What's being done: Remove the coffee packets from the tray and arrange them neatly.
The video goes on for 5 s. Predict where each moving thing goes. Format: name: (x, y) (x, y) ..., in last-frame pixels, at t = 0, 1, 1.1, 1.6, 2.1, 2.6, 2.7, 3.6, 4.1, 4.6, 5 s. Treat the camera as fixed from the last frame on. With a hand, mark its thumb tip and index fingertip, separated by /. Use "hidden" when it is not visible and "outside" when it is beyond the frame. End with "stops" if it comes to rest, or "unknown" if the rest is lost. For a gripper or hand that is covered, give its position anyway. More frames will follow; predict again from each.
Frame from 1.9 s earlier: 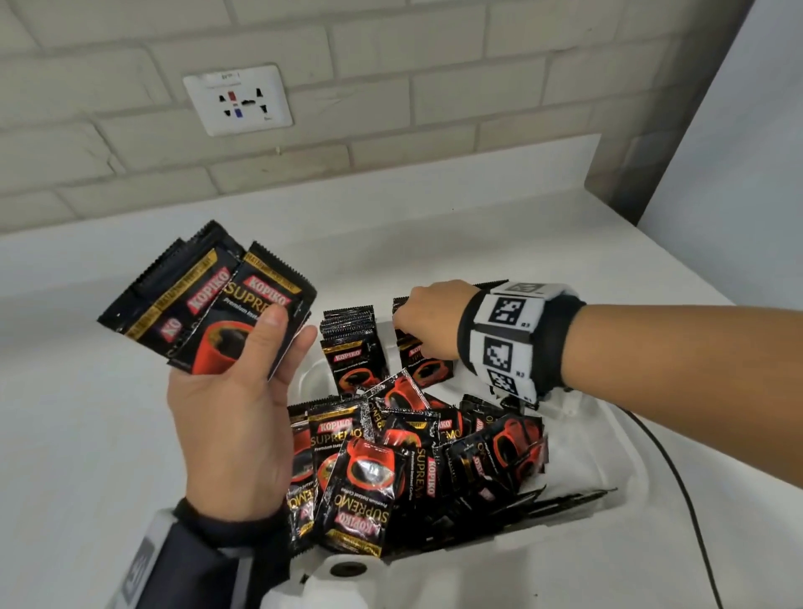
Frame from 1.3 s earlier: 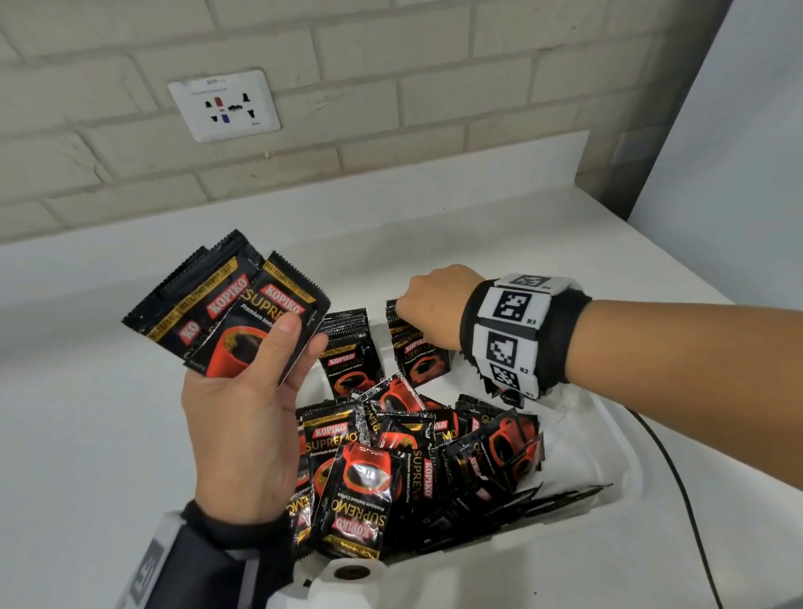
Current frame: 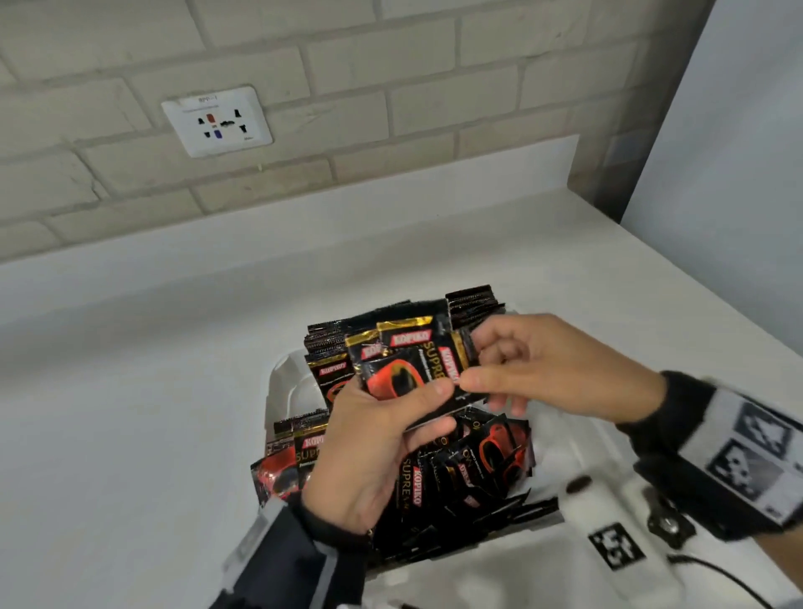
small fan of Kopiko coffee packets: (395, 358) (267, 355) (203, 361) (191, 367) (222, 358) (192, 355) (151, 362) (159, 358) (210, 360) (283, 347) (323, 303)
black Kopiko coffee packet: (420, 372) (396, 292) (352, 314) (330, 377) (323, 370) hidden hidden hidden hidden hidden hidden
black Kopiko coffee packet: (406, 338) (291, 353) (223, 359) (201, 366) (234, 359) (288, 339) (304, 366) (319, 377) (325, 375) (299, 373) (299, 373)
left hand: (451, 391)/(444, 358) (276, 349)/(287, 340) (215, 349)/(229, 349) (209, 359)/(216, 356) (268, 361)/(241, 347) (215, 342)/(214, 337) (172, 344)/(173, 341) (183, 339)/(182, 337) (219, 348)/(228, 354) (290, 348)/(290, 330) (328, 380)/(306, 332)
right hand: (461, 382)/(452, 362) (418, 255)/(406, 265) (367, 275)/(357, 281) (337, 340)/(335, 348) (303, 293)/(308, 292) (314, 297)/(312, 287) (319, 328)/(316, 318) (312, 349)/(311, 354) (317, 353)/(333, 347) (289, 269)/(293, 263) (334, 281)/(326, 271)

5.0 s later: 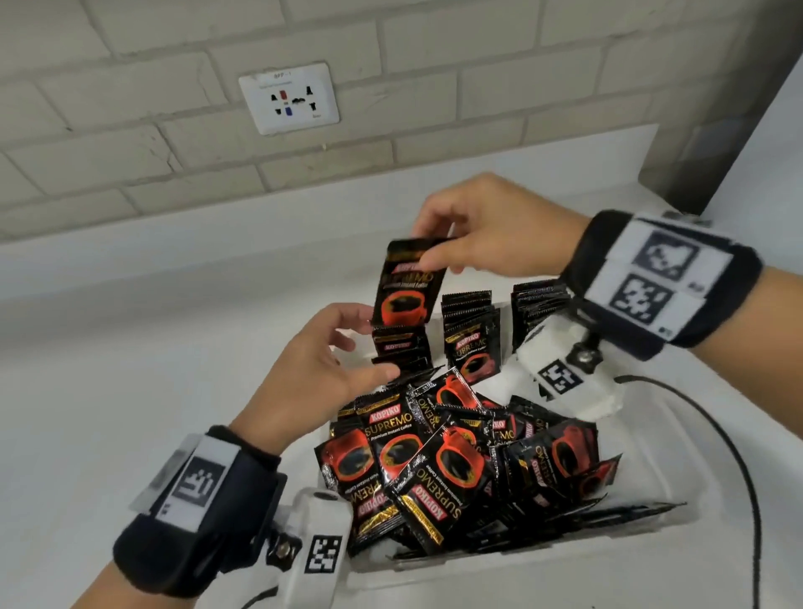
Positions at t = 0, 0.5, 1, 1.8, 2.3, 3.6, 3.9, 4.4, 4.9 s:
small fan of Kopiko coffee packets: (409, 284) (430, 329) (400, 355) (394, 357) (392, 358) (402, 379) stops
left hand: (399, 362)/(382, 312) (391, 338)/(382, 315) (380, 345)/(364, 337) (444, 407)/(438, 394) (449, 422)/(433, 392) (378, 368)/(352, 356) (392, 371)/(357, 314) (384, 362)/(361, 305) (427, 453)/(435, 414)
right hand: (415, 262)/(410, 251) (429, 311)/(429, 303) (406, 342)/(390, 343) (399, 336)/(383, 345) (395, 337)/(379, 348) (417, 288)/(403, 289) (410, 339)/(384, 316) (408, 333)/(383, 314) (484, 452)/(419, 394)

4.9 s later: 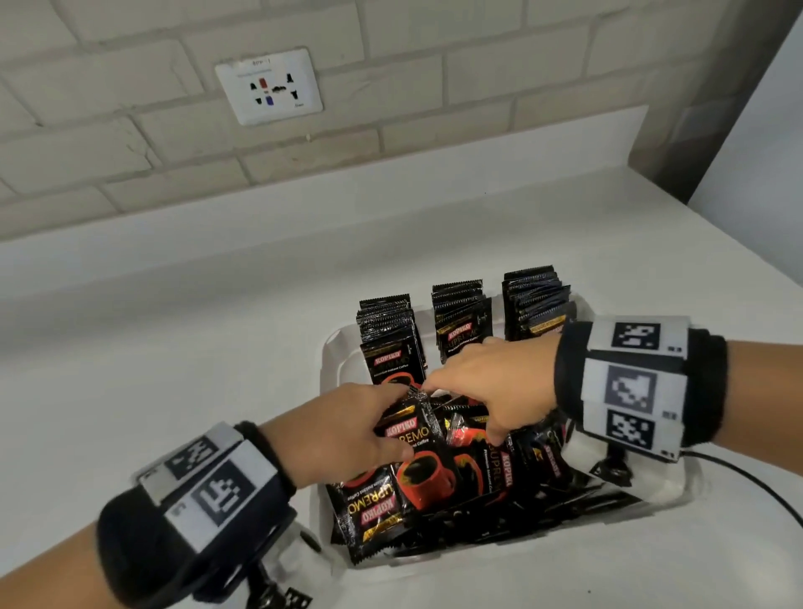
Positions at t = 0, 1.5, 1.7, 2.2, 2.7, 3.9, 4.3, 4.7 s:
large bunch of Kopiko coffee packets: hidden hidden hidden hidden (421, 411) (411, 414) (420, 435) (429, 440)
left hand: (420, 446)/(428, 406) (403, 390)/(408, 408) (415, 407)/(404, 406) (409, 415)/(402, 412) (390, 374)/(404, 378) (378, 363)/(398, 367) (383, 383)/(406, 385) outside/(409, 406)
right hand: (478, 443)/(412, 386) (454, 469)/(434, 410) (451, 470)/(433, 419) (395, 429)/(410, 419) (424, 414)/(410, 393) (393, 406)/(404, 403) (400, 438)/(402, 433) (410, 438)/(418, 433)

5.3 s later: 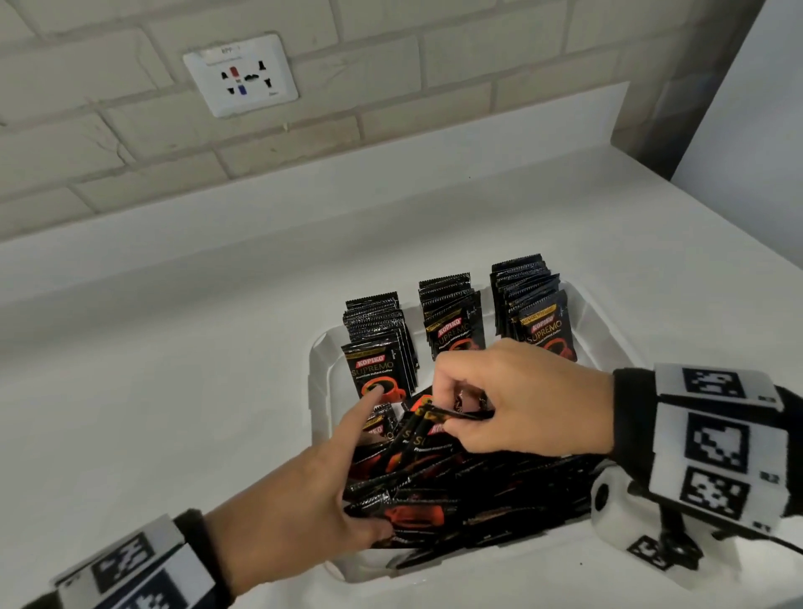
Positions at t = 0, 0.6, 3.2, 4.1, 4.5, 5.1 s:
large bunch of Kopiko coffee packets: (442, 414) (434, 413) hidden (725, 199) (712, 210) (549, 302)
black Kopiko coffee packet: hidden hidden hidden (756, 192) (737, 205) (543, 277)
right hand: (429, 423)/(433, 417) (412, 429)/(417, 417) unknown

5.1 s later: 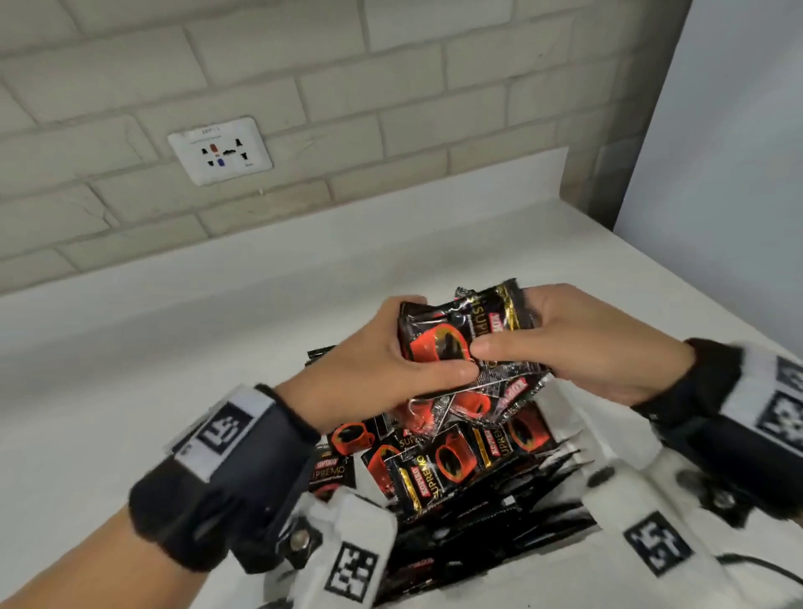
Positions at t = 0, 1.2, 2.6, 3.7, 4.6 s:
large bunch of Kopiko coffee packets: (470, 352) (499, 332) (458, 399) (464, 407) (470, 382)
black Kopiko coffee packet: (330, 478) (330, 478) (332, 467) (337, 448) (339, 439)
black Kopiko coffee packet: (464, 330) (506, 329) (465, 399) (472, 411) (481, 387)
left hand: (484, 363)/(450, 297) (324, 461)/(325, 462) (317, 462)/(309, 458) (323, 446)/(321, 451) (325, 432)/(326, 429)
right hand: (465, 347)/(452, 335) (526, 380)/(478, 304) (443, 423)/(431, 377) (452, 432)/(441, 385) (458, 410)/(447, 361)

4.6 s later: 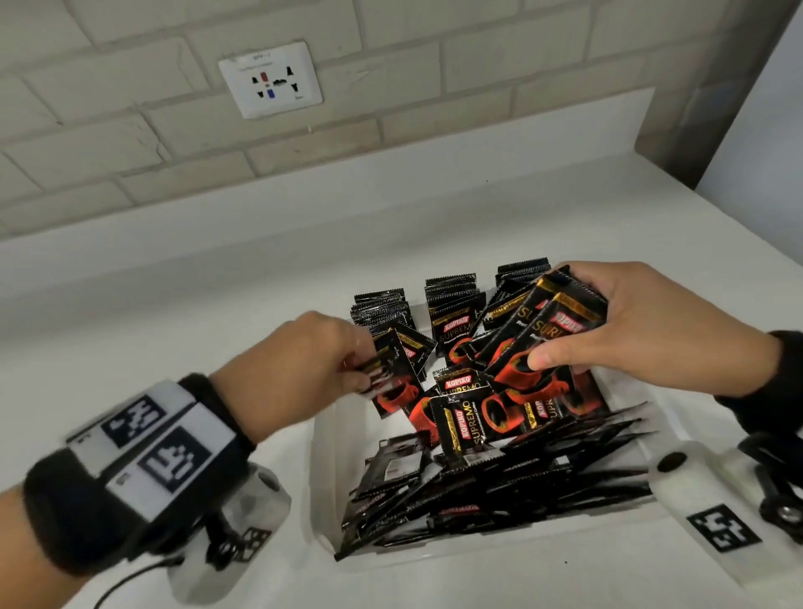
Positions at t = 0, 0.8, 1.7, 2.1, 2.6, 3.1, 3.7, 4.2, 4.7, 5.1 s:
large bunch of Kopiko coffee packets: (537, 333) (538, 342) (483, 327) (465, 302) (467, 286) (438, 301) (299, 296) (315, 298) (337, 297) (342, 298)
black Kopiko coffee packet: (548, 339) (549, 348) (493, 305) (475, 290) (489, 273) (495, 303) (493, 313) (459, 339) stops
left hand: (372, 374)/(373, 371) (387, 349)/(386, 323) (519, 320)/(480, 296) (473, 312)/(456, 279) (456, 279)/(463, 254) (448, 306)/(459, 285) (286, 286)/(298, 252) (306, 294)/(318, 259) (324, 294)/(339, 266) (334, 293)/(344, 269)
right hand: (520, 361)/(512, 309) (521, 365)/(514, 310) (489, 326)/(472, 278) (521, 308)/(526, 272) (521, 264)/(533, 241) (517, 271)/(528, 262) (499, 277)/(493, 279) (462, 310)/(460, 320) (464, 302)/(456, 300) (461, 325)/(457, 304)

